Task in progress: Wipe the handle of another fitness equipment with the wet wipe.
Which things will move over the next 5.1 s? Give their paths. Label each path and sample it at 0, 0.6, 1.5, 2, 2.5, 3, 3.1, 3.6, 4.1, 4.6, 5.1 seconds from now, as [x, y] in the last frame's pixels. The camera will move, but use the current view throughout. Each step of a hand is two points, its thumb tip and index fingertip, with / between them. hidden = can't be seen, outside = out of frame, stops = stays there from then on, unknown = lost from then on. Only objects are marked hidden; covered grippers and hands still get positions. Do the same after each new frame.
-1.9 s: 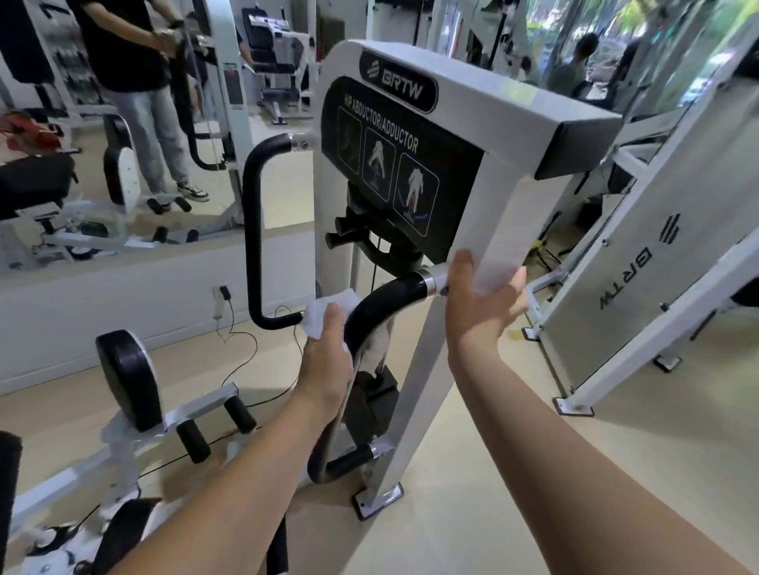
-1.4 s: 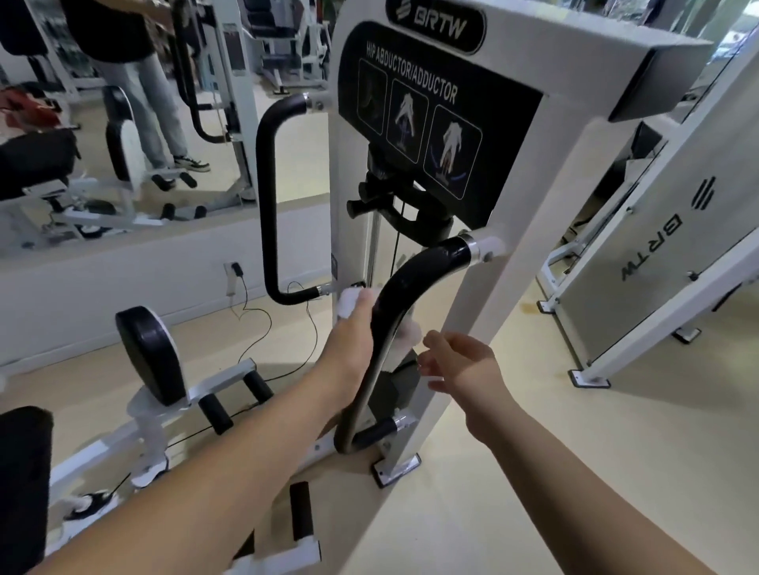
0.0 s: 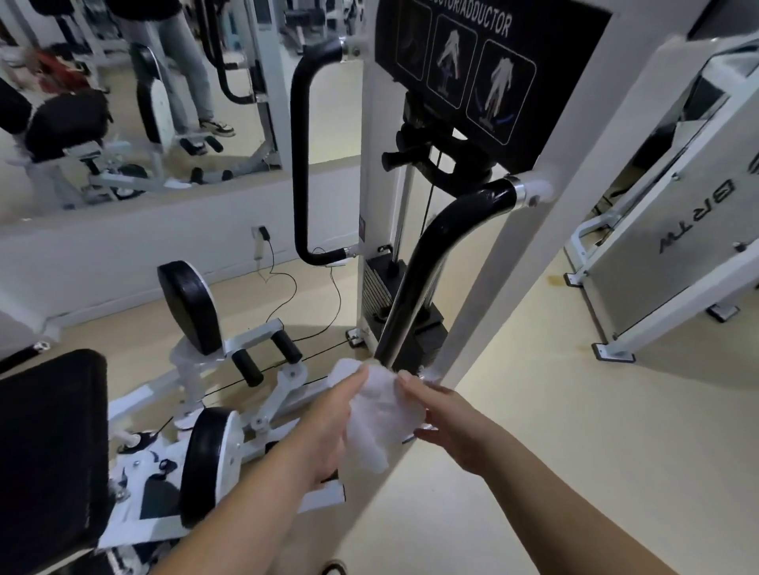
white wet wipe: [379, 413] [479, 334] [408, 307] [389, 301] [402, 379] [376, 410] [341, 389] [362, 378] [380, 369] [397, 360] [353, 373]
left hand: [371, 366]/[380, 388] [364, 364]/[375, 371] [348, 385]/[357, 388] [347, 386]/[357, 388] [354, 400]/[358, 410] [349, 380]/[361, 397] [330, 365]/[336, 381] [368, 331]/[387, 351] [369, 330]/[393, 346] [367, 337]/[393, 357] [362, 356]/[385, 358]
right hand: [398, 371]/[388, 388] [475, 323]/[459, 326] [386, 334]/[392, 305] [398, 329]/[387, 304] [402, 372]/[396, 365] [410, 389]/[403, 395] [429, 381]/[424, 384] [441, 345]/[433, 347] [445, 336]/[437, 336] [434, 350]/[428, 354] [407, 363]/[420, 384]

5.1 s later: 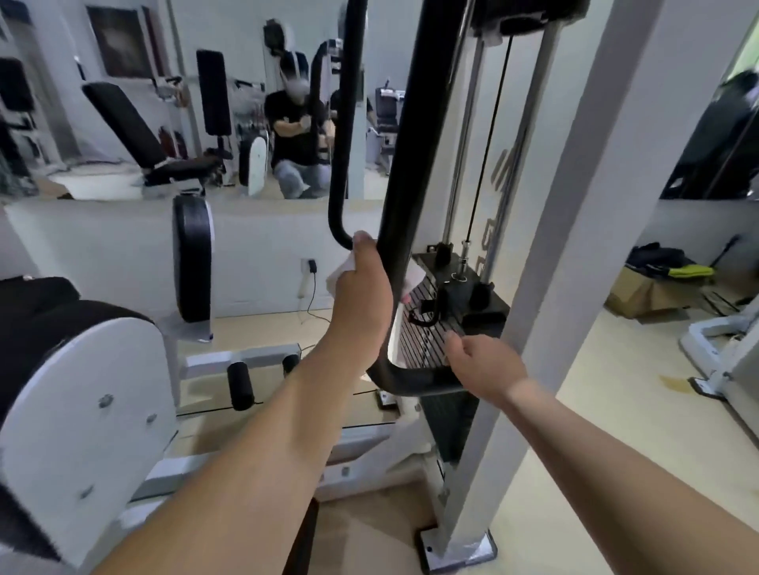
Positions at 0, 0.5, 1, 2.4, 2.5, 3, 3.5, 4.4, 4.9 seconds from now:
white wet wipe: [346, 277] [376, 88] [418, 261] [330, 206] [401, 203] [372, 360] [471, 378] [440, 381] [458, 401]
left hand: [364, 233]/[406, 276] [406, 59]/[448, 125] [369, 212]/[416, 266] [374, 224]/[356, 200] [385, 224]/[392, 172] [411, 398]/[391, 379] [467, 392]/[457, 375] [448, 431]/[443, 371] [474, 362]/[467, 355]
right hand: [446, 331]/[466, 370] [440, 379]/[434, 365] [440, 379]/[437, 364] [512, 318]/[544, 327] [537, 296]/[606, 293] [507, 306]/[604, 299] [507, 311]/[605, 300] stops

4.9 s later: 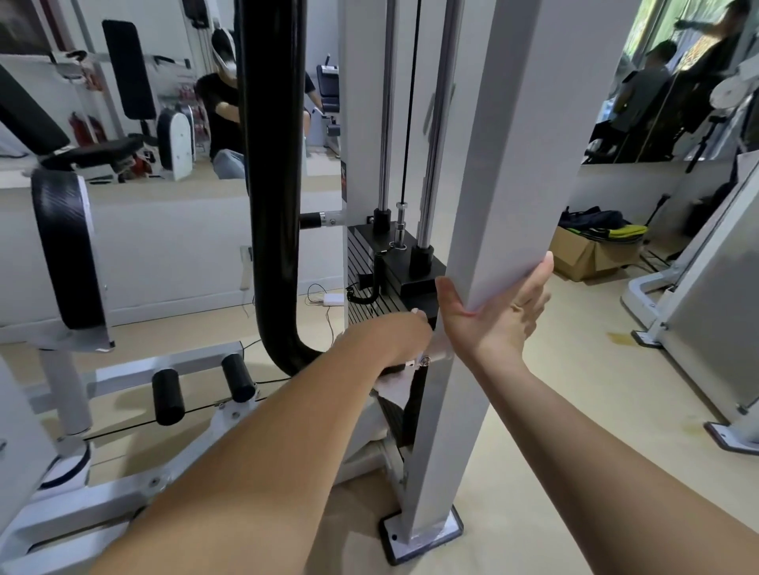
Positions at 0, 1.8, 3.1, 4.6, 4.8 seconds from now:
white wet wipe: [398, 382] [350, 392] [385, 349] outside hidden
left hand: [413, 335]/[406, 328] [310, 367]/[322, 366] [376, 352]/[370, 353] outside unknown
right hand: [442, 276]/[550, 256] [443, 276]/[551, 258] [446, 282]/[552, 260] outside outside

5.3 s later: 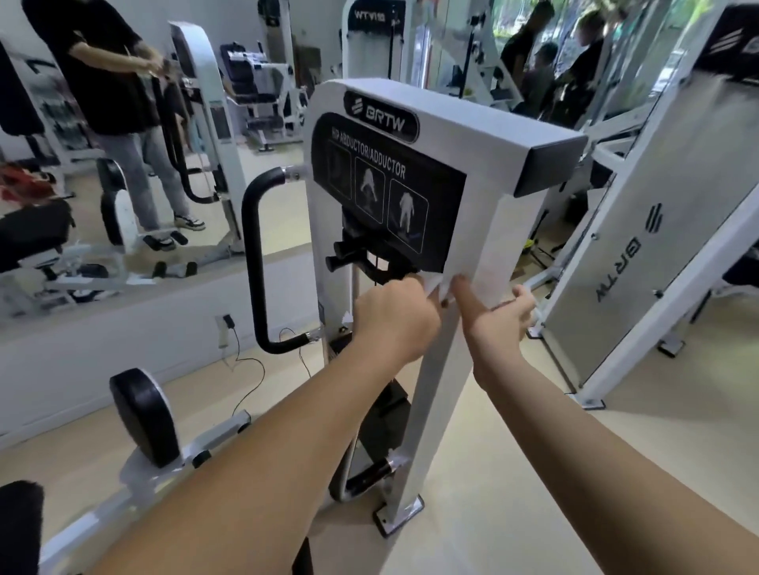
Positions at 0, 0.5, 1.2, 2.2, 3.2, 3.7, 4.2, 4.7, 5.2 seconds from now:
white wet wipe: [427, 282] [350, 342] [399, 409] [361, 442] [332, 338] [331, 377] [329, 411] [386, 501] [400, 430]
left hand: [423, 286]/[411, 296] [337, 336]/[359, 353] [381, 383]/[395, 393] [322, 442]/[330, 448] [321, 348]/[344, 353] [327, 464]/[341, 466] [335, 426]/[336, 410] [371, 489]/[384, 491] [346, 515]/[359, 520]
right hand: [458, 278]/[507, 285] [402, 384]/[387, 398] [416, 394]/[393, 400] [335, 471]/[329, 447] [376, 444]/[371, 447] [383, 449]/[379, 452] [382, 446]/[378, 451] [389, 477]/[392, 490] [399, 443]/[399, 440]

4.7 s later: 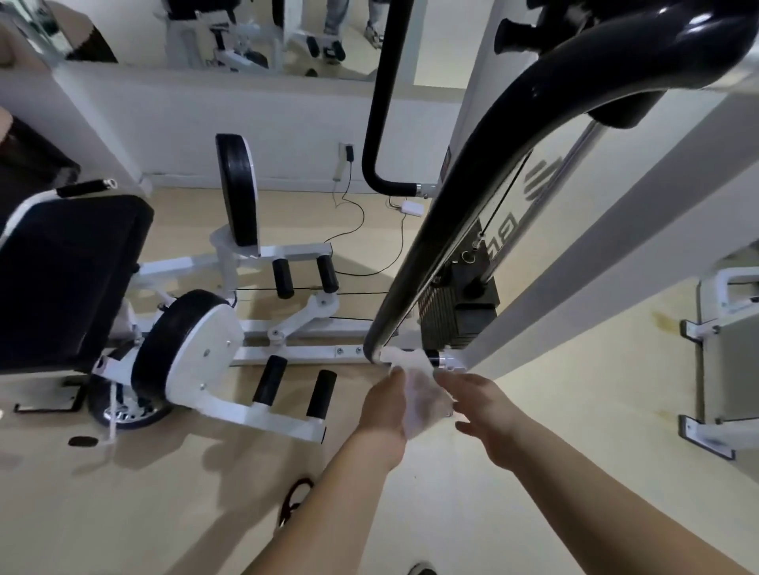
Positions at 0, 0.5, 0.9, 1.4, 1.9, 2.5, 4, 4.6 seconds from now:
white wet wipe: [417, 391] [474, 331] [418, 354] [386, 388] [366, 303] hidden outside outside
left hand: [406, 370]/[420, 380] [367, 377]/[379, 390] [325, 372]/[340, 384] [376, 352]/[396, 372] [361, 293]/[380, 302] [341, 384]/[345, 385] outside outside
right hand: [433, 370]/[430, 385] [464, 344]/[465, 342] [391, 367]/[381, 354] [390, 376]/[388, 365] [411, 358]/[399, 360] [420, 374]/[410, 376] outside outside

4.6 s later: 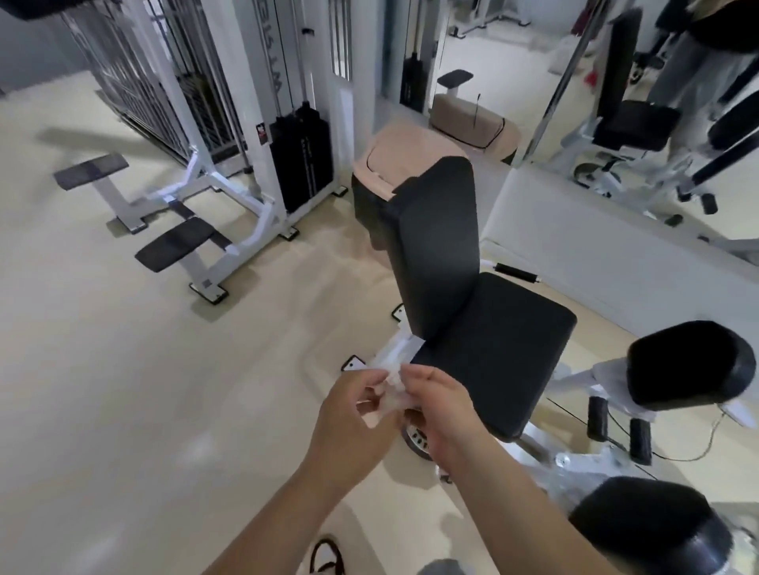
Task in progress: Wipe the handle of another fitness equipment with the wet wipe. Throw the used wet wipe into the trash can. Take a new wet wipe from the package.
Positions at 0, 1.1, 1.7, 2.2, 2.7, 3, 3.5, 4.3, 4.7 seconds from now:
white wet wipe: [394, 389] [313, 105] [373, 111] [394, 146] [391, 156] [386, 153] hidden hidden hidden
pink trash can swing lid: [406, 154] [406, 154] [406, 154] [406, 154] [414, 148] [416, 137] [413, 124] hidden hidden
left hand: [401, 406]/[393, 380] [319, 119]/[317, 117] [371, 126]/[373, 125] [389, 155]/[390, 154] [388, 162]/[387, 167] [392, 145]/[406, 140] [406, 141]/[405, 148] [165, 302]/[166, 315] outside
right hand: [399, 388]/[397, 378] [321, 128]/[315, 127] [392, 121]/[387, 126] [412, 141]/[410, 144] [412, 149]/[409, 150] [416, 139]/[413, 137] [417, 132]/[413, 135] [141, 324]/[151, 323] outside

